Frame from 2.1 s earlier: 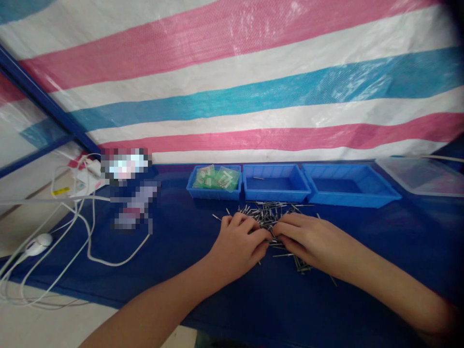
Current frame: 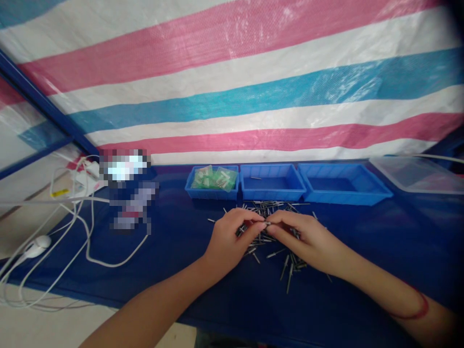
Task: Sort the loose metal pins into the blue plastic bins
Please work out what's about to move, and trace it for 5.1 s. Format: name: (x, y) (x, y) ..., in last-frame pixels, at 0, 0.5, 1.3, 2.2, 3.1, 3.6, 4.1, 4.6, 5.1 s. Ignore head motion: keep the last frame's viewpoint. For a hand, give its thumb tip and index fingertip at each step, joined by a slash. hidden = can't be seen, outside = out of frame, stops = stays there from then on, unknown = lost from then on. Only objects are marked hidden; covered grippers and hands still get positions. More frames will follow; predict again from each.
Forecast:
thin metal pin: hidden hidden hidden (271, 213) (274, 218) (278, 199) (281, 183) stops
left hand: (264, 225)/(263, 223) (266, 229)/(269, 224) (298, 282)/(299, 269) (267, 218)/(272, 215) (273, 223)/(267, 222) (259, 216)/(264, 215) (267, 226)/(266, 219) (269, 224)/(268, 221) (271, 214)/(272, 212)
right hand: (270, 228)/(265, 233) (275, 226)/(273, 228) (285, 208)/(278, 196) (276, 219)/(272, 214) (279, 221)/(278, 224) (291, 185)/(292, 181) (283, 217)/(278, 219) (277, 218)/(274, 221) (274, 218)/(271, 225)

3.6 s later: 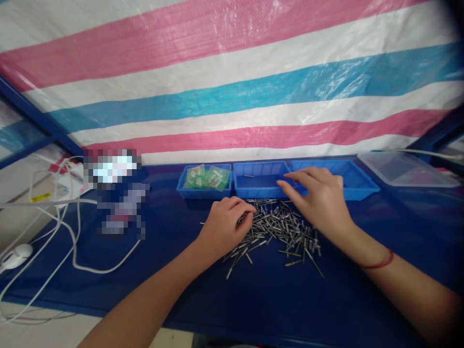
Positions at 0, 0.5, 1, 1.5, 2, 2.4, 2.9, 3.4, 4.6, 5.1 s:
thin metal pin: (270, 198) (274, 181) (274, 181) (274, 181) (274, 181) (274, 181) hidden hidden hidden hidden
thin metal pin: hidden hidden hidden (265, 210) (265, 210) (279, 190) (274, 181) stops
left hand: (252, 215)/(257, 214) (260, 225)/(259, 218) (262, 223)/(262, 219) (263, 213)/(265, 211) (263, 215)/(265, 212) (262, 215)/(262, 200) (261, 228)/(267, 226) (253, 226)/(255, 219) (259, 215)/(259, 213) (261, 220)/(263, 219)
right hand: (283, 184)/(284, 179) (276, 215)/(271, 218) (270, 217)/(267, 220) (266, 217)/(264, 224) (267, 215)/(265, 211) (279, 197)/(280, 195) (284, 193)/(279, 188) (275, 208)/(269, 206) (265, 221)/(260, 220) (269, 220)/(275, 227)

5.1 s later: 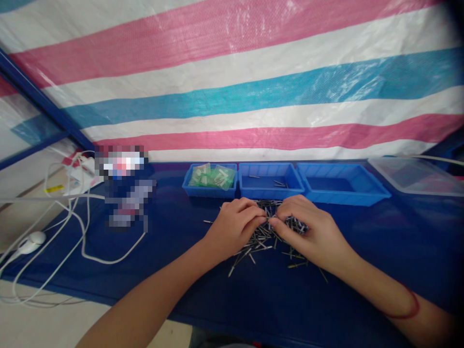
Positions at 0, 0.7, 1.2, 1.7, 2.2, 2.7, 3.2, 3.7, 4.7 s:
left hand: (265, 220)/(267, 219) (269, 236)/(270, 227) (262, 224)/(260, 224) (256, 225)/(260, 226) (261, 229)/(258, 231) (257, 228)/(262, 228) (260, 229)/(261, 227) (260, 229)/(257, 227) (265, 218)/(263, 209)
right hand: (273, 221)/(279, 228) (283, 196)/(282, 189) (279, 209)/(273, 207) (279, 218)/(271, 218) (273, 218)/(268, 219) (272, 219)/(267, 220) (272, 218)/(267, 220) (272, 220)/(266, 221) (268, 221)/(264, 221)

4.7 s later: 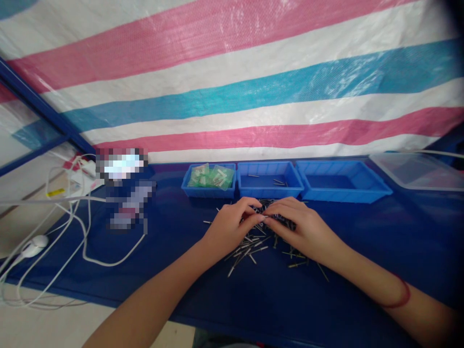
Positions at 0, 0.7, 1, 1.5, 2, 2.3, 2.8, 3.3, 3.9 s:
thin metal pin: (263, 216) (265, 217) (263, 213) (281, 181) (281, 181) (281, 181) (281, 181) (281, 181) hidden
left hand: (264, 218)/(262, 208) (270, 225)/(265, 222) (266, 221)/(259, 217) (250, 220)/(256, 221) (261, 228)/(260, 229) (261, 225)/(258, 226) (259, 221)/(257, 223) (265, 214)/(267, 213) (267, 220)/(267, 217)
right hand: (267, 221)/(263, 221) (272, 217)/(269, 219) (272, 217)/(267, 216) (285, 190)/(283, 177) (276, 211)/(269, 202) (270, 217)/(264, 212) (267, 218)/(261, 216) (270, 216)/(270, 218) (274, 215)/(268, 215)

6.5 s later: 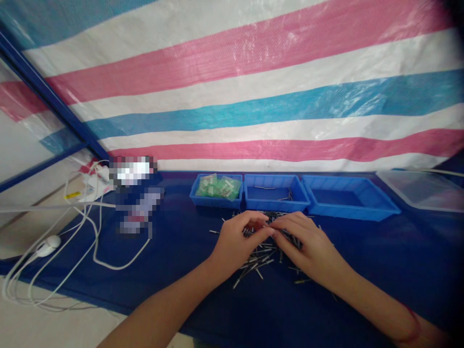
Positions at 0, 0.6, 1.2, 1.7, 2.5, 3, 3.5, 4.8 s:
thin metal pin: (269, 226) (273, 225) (280, 194) (280, 194) hidden hidden hidden hidden
thin metal pin: hidden hidden hidden hidden (268, 224) (271, 222) (291, 190) hidden
left hand: (272, 231)/(269, 222) (268, 226)/(268, 226) (255, 234)/(262, 236) (262, 237)/(260, 237) (266, 226)/(267, 228) (268, 224)/(267, 221) (267, 234)/(267, 232) (275, 224)/(271, 222)
right hand: (275, 233)/(269, 233) (277, 231)/(279, 231) (289, 202)/(290, 194) (270, 236)/(266, 236) (275, 229)/(271, 229) (276, 227)/(274, 227) (293, 194)/(296, 192) (276, 228)/(272, 225)

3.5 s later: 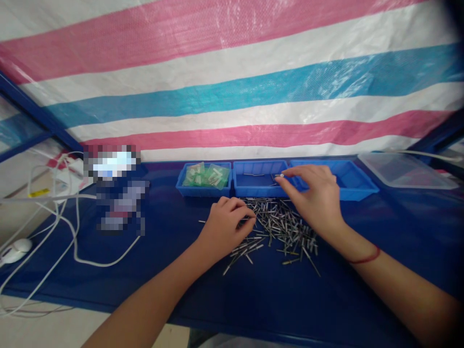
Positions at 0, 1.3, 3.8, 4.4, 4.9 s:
thin metal pin: hidden hidden (261, 211) (263, 213) (261, 202)
left hand: (255, 221)/(255, 220) (262, 211)/(258, 210) (260, 214)/(263, 214) (263, 216)/(262, 215) (257, 215)/(259, 207)
right hand: (279, 180)/(283, 177) (263, 215)/(259, 212) (281, 242)/(268, 241) (264, 216)/(261, 227) (268, 209)/(267, 206)

